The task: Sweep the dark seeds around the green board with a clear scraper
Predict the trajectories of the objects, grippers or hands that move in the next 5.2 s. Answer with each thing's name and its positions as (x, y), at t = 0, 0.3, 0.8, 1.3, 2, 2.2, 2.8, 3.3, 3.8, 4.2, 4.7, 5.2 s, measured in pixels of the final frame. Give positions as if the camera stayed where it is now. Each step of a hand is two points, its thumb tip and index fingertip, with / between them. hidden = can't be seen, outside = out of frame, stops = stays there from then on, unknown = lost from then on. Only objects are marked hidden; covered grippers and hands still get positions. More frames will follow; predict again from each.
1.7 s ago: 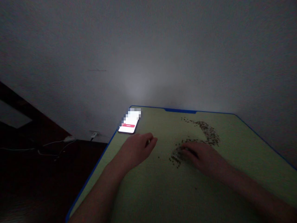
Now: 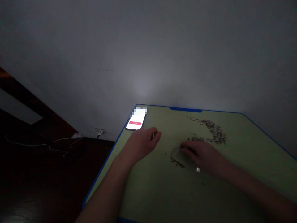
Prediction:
clear plastic scraper: (182, 157) (181, 157) (180, 160) (175, 155) (171, 179) (168, 183) (167, 202) (163, 220) (150, 170) (147, 194) (157, 220) (147, 207)
pile of dark seeds: (211, 133) (211, 133) (210, 133) (211, 132) (209, 136) (210, 137) (209, 140) (209, 142) (210, 142) (209, 143) (210, 144) (211, 145)
left hand: (160, 134)/(155, 140) (160, 134)/(155, 140) (161, 134)/(155, 140) (161, 134)/(156, 140) (160, 133)/(155, 139) (160, 133)/(156, 139) (160, 133)/(155, 139) (159, 132)/(155, 139) (156, 130)/(153, 136) stops
right hand: (184, 149)/(181, 151) (184, 150)/(180, 151) (184, 153)/(180, 154) (178, 148)/(176, 150) (172, 169)/(169, 171) (170, 175)/(168, 178) (166, 189)/(163, 191) (163, 208)/(163, 213) (153, 167)/(154, 169) (148, 185)/(150, 186) (156, 213)/(160, 217) (145, 200)/(149, 201)

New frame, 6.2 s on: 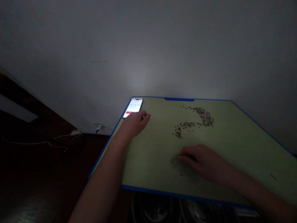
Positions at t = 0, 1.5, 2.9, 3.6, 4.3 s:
clear plastic scraper: (181, 166) (187, 124) (182, 103) (179, 107) (191, 137)
pile of dark seeds: (199, 120) (195, 112) (191, 117) (193, 119) (200, 112)
right hand: (181, 157)/(183, 165) (186, 116)/(187, 119) (180, 100)/(181, 99) (177, 103)/(178, 103) (189, 132)/(191, 134)

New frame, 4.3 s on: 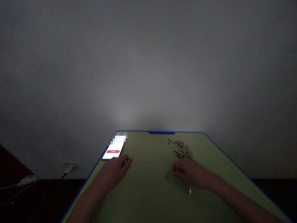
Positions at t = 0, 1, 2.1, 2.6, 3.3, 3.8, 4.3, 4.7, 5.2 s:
clear plastic scraper: (177, 180) (175, 143) (187, 153) (185, 157) (207, 161) (196, 162) (187, 149) (177, 130) (180, 138)
right hand: (174, 174)/(177, 176) (172, 138)/(173, 136) (183, 146)/(184, 150) (183, 154)/(182, 156) (212, 162)/(211, 163) (201, 165)/(196, 162) (189, 145)/(187, 146) (178, 131)/(179, 130) (180, 138)/(181, 138)

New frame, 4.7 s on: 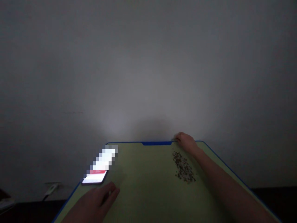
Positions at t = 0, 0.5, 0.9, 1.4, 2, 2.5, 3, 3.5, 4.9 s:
clear plastic scraper: (174, 139) (179, 149) (174, 157) (166, 158) (175, 146) (161, 158) (141, 151) (137, 183) (181, 213)
pile of dark seeds: (184, 168) (184, 165) (182, 170) (168, 183) (173, 181) (170, 182) (166, 185) (172, 193) (173, 184)
left hand: (120, 189)/(114, 203) (121, 188)/(115, 200) (120, 188)/(116, 198) (120, 187)/(117, 196) (118, 185)/(115, 194) (119, 186)/(117, 193) (119, 187)/(115, 195) (120, 188)/(117, 196) (123, 190)/(119, 196)
right hand: (175, 141)/(176, 139) (178, 149)/(179, 149) (174, 155)/(174, 154) (168, 160)/(166, 157) (176, 145)/(177, 147) (163, 157)/(165, 159) (141, 152)/(143, 150) (145, 181)/(137, 183) (188, 220)/(180, 209)

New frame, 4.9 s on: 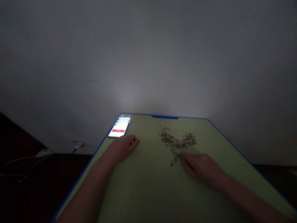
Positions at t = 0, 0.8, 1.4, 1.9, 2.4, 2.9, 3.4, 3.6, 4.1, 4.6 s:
clear plastic scraper: (181, 159) (187, 167) (183, 175) (176, 169) (178, 169) (171, 163) (164, 173) (160, 179) (149, 204) (145, 218)
right hand: (186, 162)/(180, 157) (189, 165)/(183, 159) (183, 167)/(178, 161) (181, 166)/(175, 160) (180, 166)/(176, 161) (174, 158)/(170, 155) (167, 169)/(162, 162) (164, 174)/(158, 167) (154, 197)/(147, 191) (150, 210)/(143, 214)

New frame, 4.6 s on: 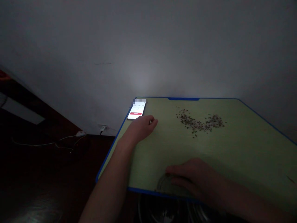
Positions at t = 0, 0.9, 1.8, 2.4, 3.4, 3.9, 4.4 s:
clear plastic scraper: (169, 186) (168, 176) (204, 120) (182, 109) (212, 94) (206, 102) (226, 113)
pile of dark seeds: (200, 123) (197, 119) (197, 119) (195, 116) (201, 119) stops
right hand: (173, 180)/(166, 182) (175, 173)/(169, 173) (202, 114)/(204, 118) (181, 105)/(182, 104) (212, 97)/(212, 94) (213, 102)/(205, 103) (237, 112)/(227, 114)

